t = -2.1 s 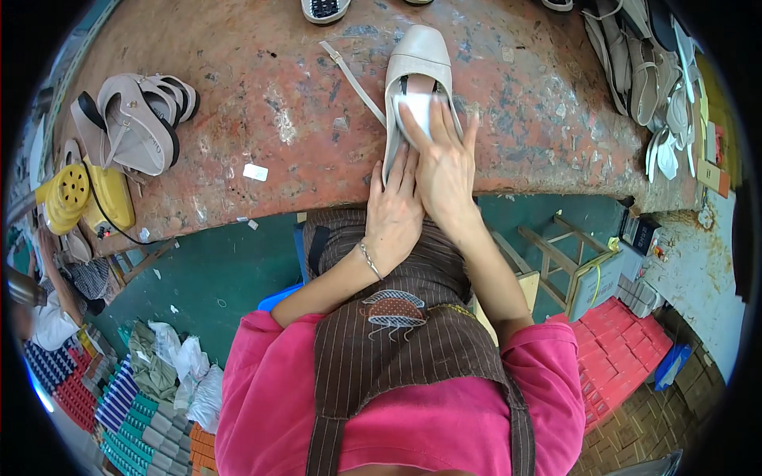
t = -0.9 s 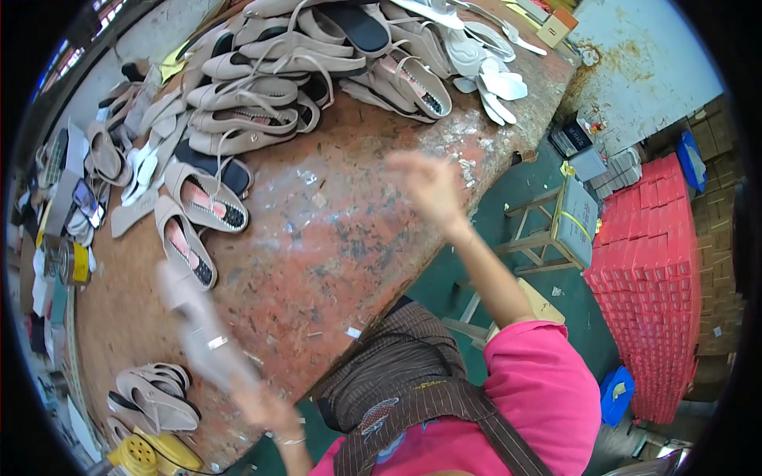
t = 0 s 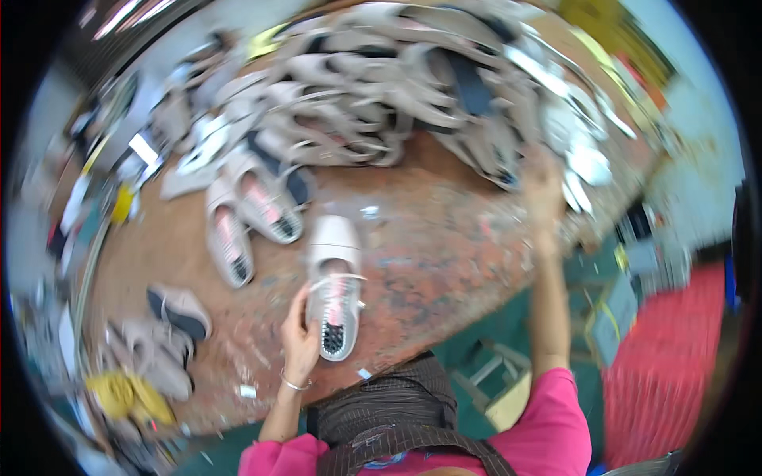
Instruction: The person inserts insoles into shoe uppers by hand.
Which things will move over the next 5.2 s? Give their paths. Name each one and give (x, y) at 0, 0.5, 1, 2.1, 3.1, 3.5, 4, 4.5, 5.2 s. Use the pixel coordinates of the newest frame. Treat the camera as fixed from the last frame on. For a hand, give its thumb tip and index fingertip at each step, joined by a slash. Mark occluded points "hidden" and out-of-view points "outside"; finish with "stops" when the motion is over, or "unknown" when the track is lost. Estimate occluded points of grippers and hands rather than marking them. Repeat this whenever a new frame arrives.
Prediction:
beige strap shoe: (333, 286) (341, 314) (338, 356) (335, 361) (353, 355) (359, 323) (359, 320) (363, 319) (137, 320)
beige cushioned insole: hidden (567, 154) (450, 306) (347, 354) (358, 348) (363, 339) (364, 329) (366, 333) hidden
left hand: (315, 320)/(310, 284) (330, 329)/(332, 313) (308, 356)/(286, 323) (305, 367)/(296, 362) (358, 387)/(348, 389) (383, 394)/(381, 369) (387, 394)/(383, 372) (385, 393)/(382, 372) (170, 377)/(159, 365)
right hand: (525, 176)/(525, 170) (569, 130)/(571, 134) (454, 318)/(448, 288) (343, 372)/(324, 366) (337, 321)/(333, 291) (354, 342)/(347, 314) (356, 343)/(353, 316) (354, 334)/(355, 302) (532, 203)/(530, 186)

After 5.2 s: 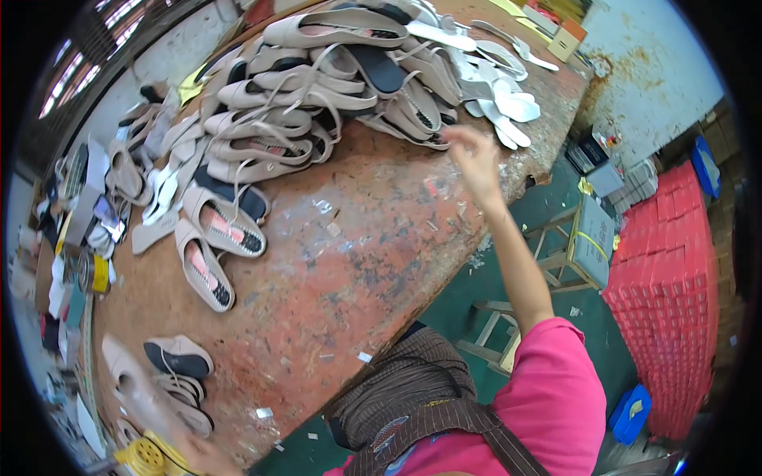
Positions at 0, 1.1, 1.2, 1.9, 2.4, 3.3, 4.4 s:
beige strap shoe: (143, 387) (142, 406) stops
beige strap shoe: hidden (311, 93) (307, 96) (251, 287) (312, 328) (335, 351) (319, 337)
beige cushioned insole: hidden (419, 214) (420, 214) (419, 199) (425, 267) (339, 345) (318, 333)
beige cushioned insole: hidden (429, 183) (429, 182) hidden hidden (444, 218) (444, 218)
left hand: (191, 432)/(177, 424) (332, 97)/(324, 101) (324, 104)/(319, 107) (236, 324)/(226, 321) (261, 353)/(259, 347) (314, 389)/(283, 383) (318, 388)/(318, 398)
right hand: (453, 150)/(447, 136) (448, 213)/(447, 192) (446, 209)/(449, 187) (429, 201)/(426, 178) (439, 249)/(427, 251) (332, 373)/(316, 374) (317, 326)/(298, 312)

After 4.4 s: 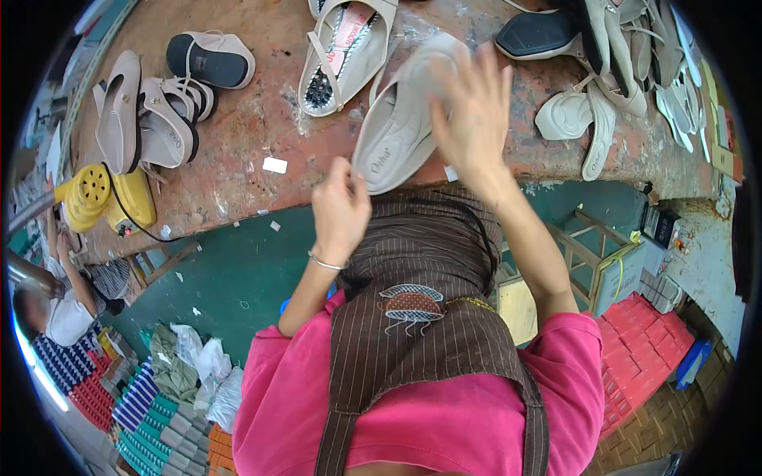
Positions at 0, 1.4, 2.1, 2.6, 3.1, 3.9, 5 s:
beige strap shoe: (402, 119) (412, 100) (401, 100) (147, 89) (268, 27) stops
beige strap shoe: (345, 54) (345, 54) (345, 54) (345, 54) (352, 28) (388, 141) (393, 149)
beige cushioned insole: (408, 114) (410, 121) (382, 118) hidden hidden (275, 27) (275, 27)
beige cushioned insole: (600, 133) (600, 133) (600, 133) (592, 116) (622, 131) (470, 118) (402, 143)
left hand: (360, 172)/(352, 184) (426, 207)/(429, 182) (416, 197)/(422, 175) (198, 200)/(184, 176) (320, 64)/(333, 38) (295, 135)/(297, 125) (317, 150)/(318, 155)
right hand: (435, 101)/(430, 71) (413, 127)/(426, 89) (394, 96)/(399, 85) (590, 121)/(608, 120) (633, 177)/(631, 135) (504, 153)/(486, 117) (393, 186)/(371, 169)

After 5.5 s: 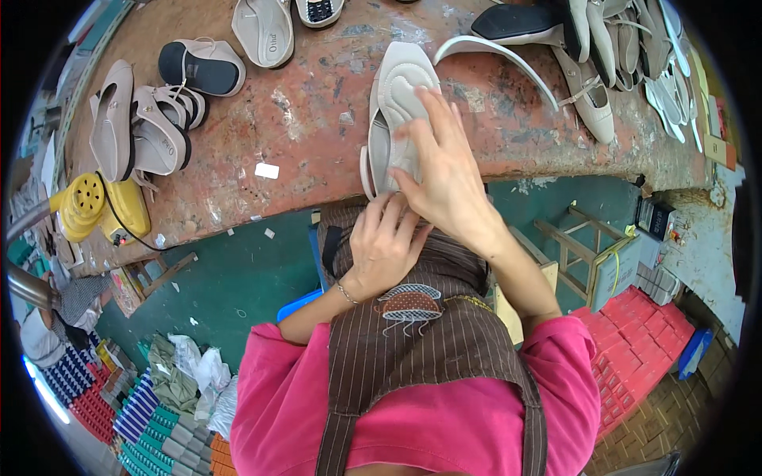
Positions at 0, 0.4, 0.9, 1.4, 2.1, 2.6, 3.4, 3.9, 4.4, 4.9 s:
beige strap shoe: (396, 129) (412, 119) (412, 120) (405, 112) (400, 111) (118, 109) (178, 80) stops
beige strap shoe: (519, 23) (519, 23) (519, 23) (519, 23) (519, 23) (519, 23) (406, 58) (388, 135) (394, 152) (389, 154)
beige cushioned insole: (405, 119) (418, 186) (409, 139) (400, 131) (396, 134) (118, 120) (184, 84) stops
beige cushioned insole: (502, 55) (502, 55) (502, 55) (502, 55) (502, 55) (461, 77) (562, 193) (486, 118) (410, 155) (399, 157)
left hand: (422, 226)/(413, 208) (421, 231)/(423, 196) (419, 226)/(421, 196) (418, 212)/(420, 185) (419, 203)/(421, 181) (157, 134)/(143, 121) (385, 87)/(392, 78) (355, 173)/(349, 168) (345, 181)/(302, 154) (319, 153)/(308, 154)
right hand: (399, 154)/(406, 117) (414, 205)/(410, 187) (407, 144)/(418, 103) (404, 122)/(413, 88) (404, 132)/(398, 106) (493, 93)/(505, 75) (576, 177)/(567, 163) (506, 148)/(502, 109) (385, 174)/(374, 159) (359, 172)/(349, 163)

